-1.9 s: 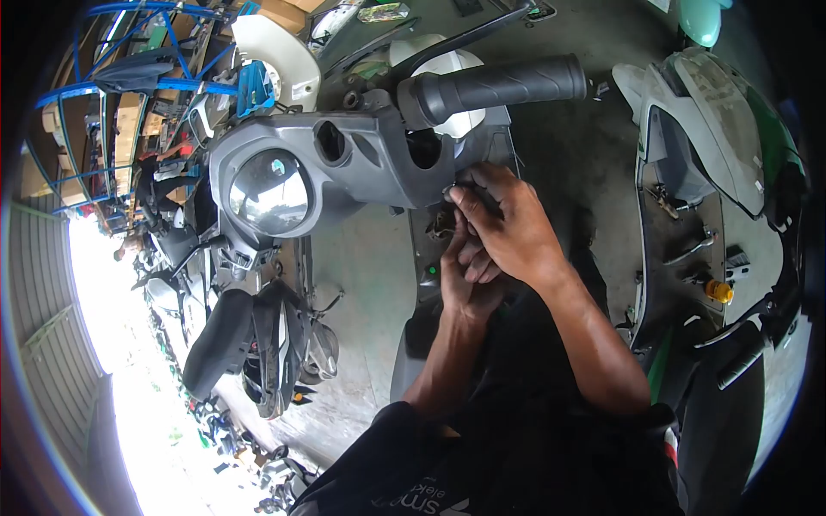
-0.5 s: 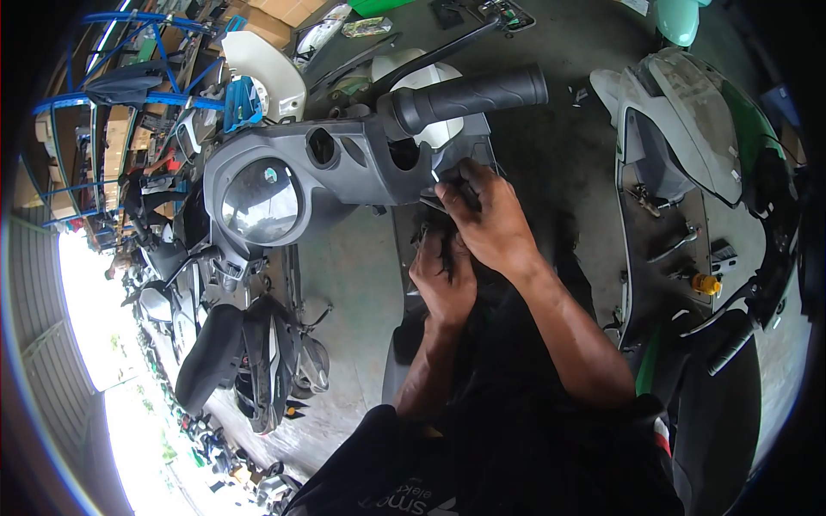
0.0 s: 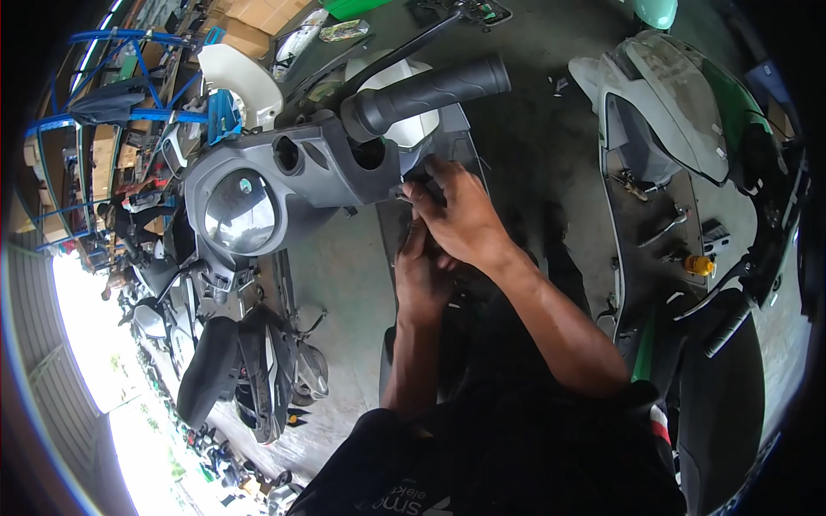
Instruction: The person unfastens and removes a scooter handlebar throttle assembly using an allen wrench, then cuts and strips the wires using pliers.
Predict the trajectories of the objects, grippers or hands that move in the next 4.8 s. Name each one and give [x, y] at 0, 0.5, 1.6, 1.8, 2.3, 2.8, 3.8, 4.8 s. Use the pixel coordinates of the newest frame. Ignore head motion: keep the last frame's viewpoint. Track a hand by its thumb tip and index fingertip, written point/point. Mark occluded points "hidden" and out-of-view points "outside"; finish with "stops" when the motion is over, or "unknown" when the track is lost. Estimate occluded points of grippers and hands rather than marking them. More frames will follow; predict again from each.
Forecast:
long metal allen wrench: [407, 199] [410, 195] [438, 233] [407, 236] hidden hidden [206, 109] [479, 178]
black throttle grip assembly: [430, 93] [430, 93] [454, 118] [448, 123] [425, 102] [407, 131] [424, 122] [454, 110]
gray scooter handlebar with display: [280, 191] [280, 191] [295, 174] [288, 167] [265, 151] [240, 165] [256, 176] [290, 167]
left hand: [417, 215]/[435, 224] [409, 220]/[414, 237] [428, 281]/[449, 315] [428, 257]/[454, 278] [449, 302]/[458, 308] [282, 85]/[315, 91] [271, 89]/[309, 93] [497, 185]/[486, 179]
right hand: [408, 187]/[420, 175] [428, 160]/[439, 151] [499, 99]/[522, 128] [503, 100]/[528, 127] [442, 98]/[468, 110] [462, 146]/[430, 151] [463, 142]/[448, 118] [531, 193]/[514, 185]

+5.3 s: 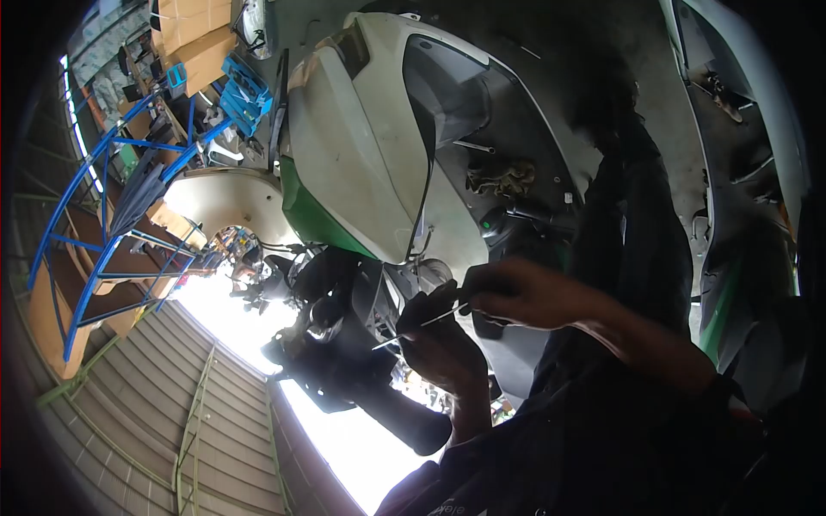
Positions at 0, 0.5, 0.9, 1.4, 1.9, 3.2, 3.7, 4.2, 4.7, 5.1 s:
long metal allen wrench: [419, 325] [400, 317] [397, 327] [398, 328] [397, 321] [397, 322] [401, 320] [380, 335] hidden hidden
left hand: [425, 311]/[420, 296] [423, 303]/[394, 294] [440, 306]/[400, 305] [436, 301]/[404, 301] [432, 299]/[411, 291] [430, 292]/[396, 290] [424, 287]/[385, 299] [399, 316]/[395, 289] [378, 319]/[377, 290] [413, 319]/[409, 294]
right hand: [474, 303]/[467, 304] [449, 295]/[425, 293] [443, 298]/[417, 297] [439, 295]/[427, 304] [437, 282]/[450, 309] [428, 282]/[432, 305] [448, 307]/[434, 293] [436, 302]/[422, 290] [429, 306]/[387, 294] [415, 308]/[385, 299]

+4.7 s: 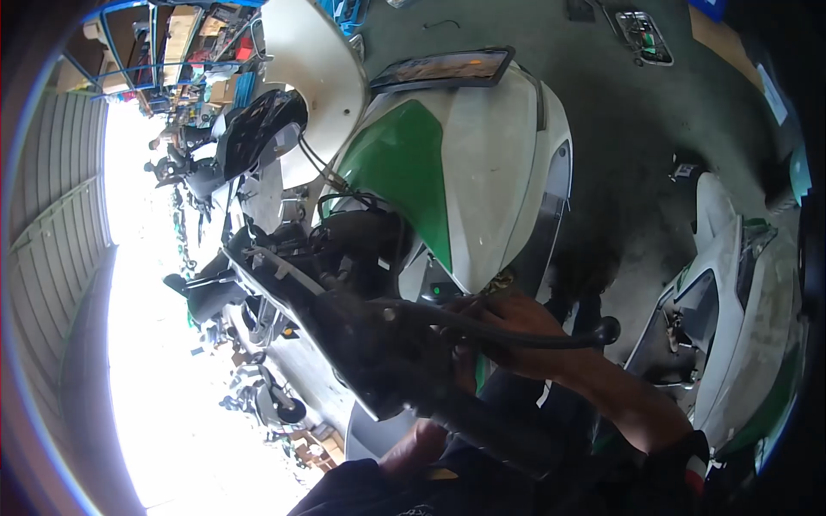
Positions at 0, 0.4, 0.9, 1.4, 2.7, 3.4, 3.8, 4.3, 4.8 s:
long metal allen wrench: hidden hidden hidden hidden hidden hidden hidden [568, 324] [533, 317]
black throttle grip assembly: [480, 426] [480, 426] [480, 426] [501, 432] [724, 317] [602, 192] [591, 295] [535, 307] hidden
thin gray throttle wire: hidden hidden hidden hidden [452, 150] [458, 174] hidden hidden hidden
left hand: [467, 338]/[472, 309] [472, 352]/[478, 327] [491, 355]/[492, 333] [488, 348]/[489, 338] [471, 352]/[476, 337] [549, 318]/[546, 319] [564, 350]/[569, 351] [545, 377]/[558, 371] [494, 364]/[503, 358]
right hand: [479, 346]/[459, 315] [491, 345]/[471, 321] [504, 352]/[515, 323] [480, 460]/[504, 450] [765, 375]/[673, 392] [637, 177]/[581, 157] [603, 320]/[574, 305] [550, 324]/[529, 302] [533, 266]/[534, 259]

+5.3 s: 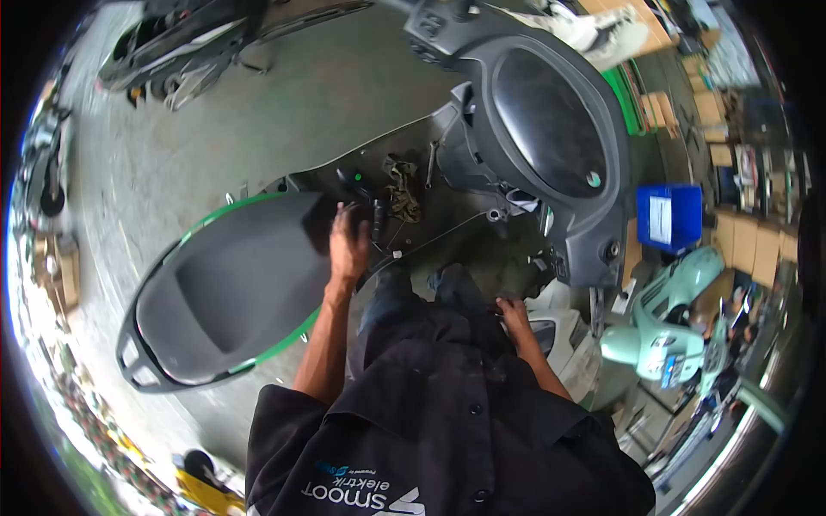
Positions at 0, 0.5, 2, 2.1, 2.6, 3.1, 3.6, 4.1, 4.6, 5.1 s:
black throttle grip assembly: hidden hidden [473, 194] [473, 194] [473, 194] [473, 194] [473, 194] [473, 194] [475, 246] [474, 308]
green and black cutting pliers: hidden hidden [444, 386] [449, 376] [437, 364] [459, 323] [495, 306] [470, 323] [458, 307] [474, 329]
thin gray throttle wire: hidden hidden hidden hidden hidden hidden hidden hidden [517, 225] [533, 271]
left hand: [364, 223]/[357, 207] [343, 222]/[338, 210] [353, 247]/[350, 227] [361, 250]/[355, 230] [345, 241]/[342, 227] [320, 220]/[323, 196] [469, 306]/[480, 299] [494, 235]/[497, 221] [510, 249]/[505, 243] [521, 300]/[514, 300]
right hand: [497, 298]/[496, 295] [445, 328]/[444, 326] [433, 372]/[435, 374] [437, 367]/[440, 371] [425, 352]/[430, 357] [458, 327]/[453, 323] [514, 338]/[503, 315] [488, 330]/[479, 320] [472, 315]/[470, 301] [489, 338]/[488, 319]

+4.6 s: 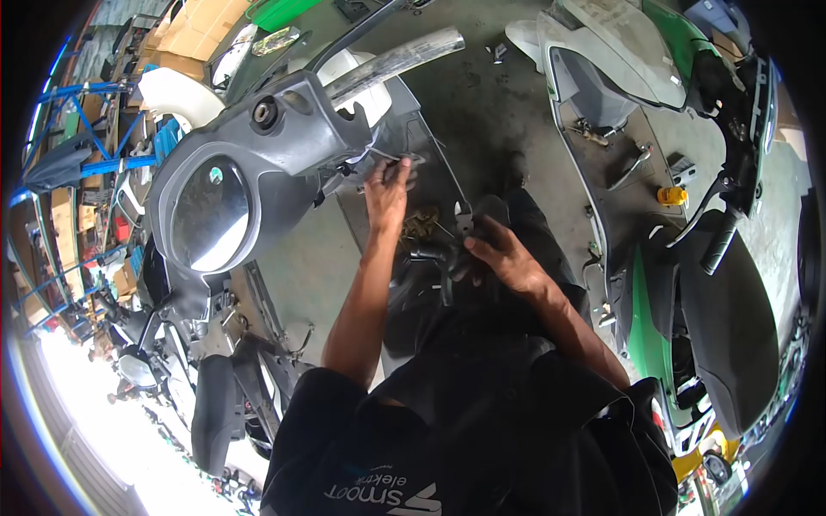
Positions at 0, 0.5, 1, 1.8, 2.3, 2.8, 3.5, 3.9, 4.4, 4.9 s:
black throttle grip assembly: [438, 171] [505, 184] [471, 177] [466, 187] [453, 180] [472, 173] [478, 140] [479, 143] hidden hidden
green and black cutting pliers: [460, 252] [480, 246] [459, 240] [453, 239] [452, 237] [464, 230] [471, 185] [478, 182] [479, 220] [449, 253]
thin gray throttle wire: [377, 154] [391, 166] [397, 178] [400, 179] [402, 177] [412, 166] [420, 133] [425, 137] [432, 155] [422, 163]
left hand: [408, 159]/[406, 160] [435, 181]/[444, 181] [430, 188]/[432, 183] [428, 187]/[430, 183] [431, 189]/[432, 182] [437, 177]/[440, 171] [382, 134]/[395, 115] [398, 140]/[404, 110] [372, 131]/[388, 115] [372, 147]/[388, 138]
right hand: [467, 238]/[462, 226] [499, 221]/[471, 221] [467, 230]/[452, 226] [461, 232]/[455, 228] [454, 225]/[450, 223] [453, 196]/[443, 199] [449, 164]/[449, 181] [450, 171]/[449, 181] [459, 192]/[455, 191] [435, 239]/[425, 232]

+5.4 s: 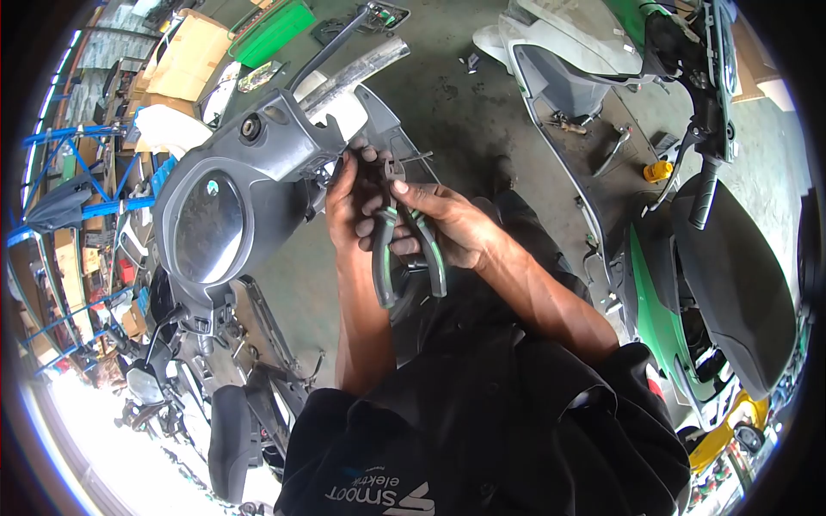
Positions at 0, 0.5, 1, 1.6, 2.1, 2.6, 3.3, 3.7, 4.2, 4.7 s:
green and black cutting pliers: [403, 226] [394, 222] [406, 216] [398, 213] [405, 212] [447, 200] [411, 251] [413, 257] [398, 243] [389, 243]
thin gray throttle wire: [390, 161] [386, 163] [385, 157] [389, 151] [390, 154] [379, 170] [364, 191] [359, 186] [373, 179] [364, 189]
left hand: [344, 157]/[361, 145] [337, 164]/[353, 146] [333, 159]/[356, 143] [334, 153]/[342, 156] [336, 149]/[342, 156] [318, 167]/[327, 172] [310, 181]/[323, 176] [343, 176]/[354, 173] [339, 171]/[355, 163] [330, 173]/[350, 161]
right hand: [404, 182]/[379, 207] [404, 168]/[375, 194] [400, 149]/[382, 184] [385, 152]/[384, 189] [406, 152]/[396, 187] [461, 129]/[437, 159] [397, 217]/[391, 236] [398, 233]/[393, 241] [389, 221]/[390, 228] [379, 221]/[383, 227]

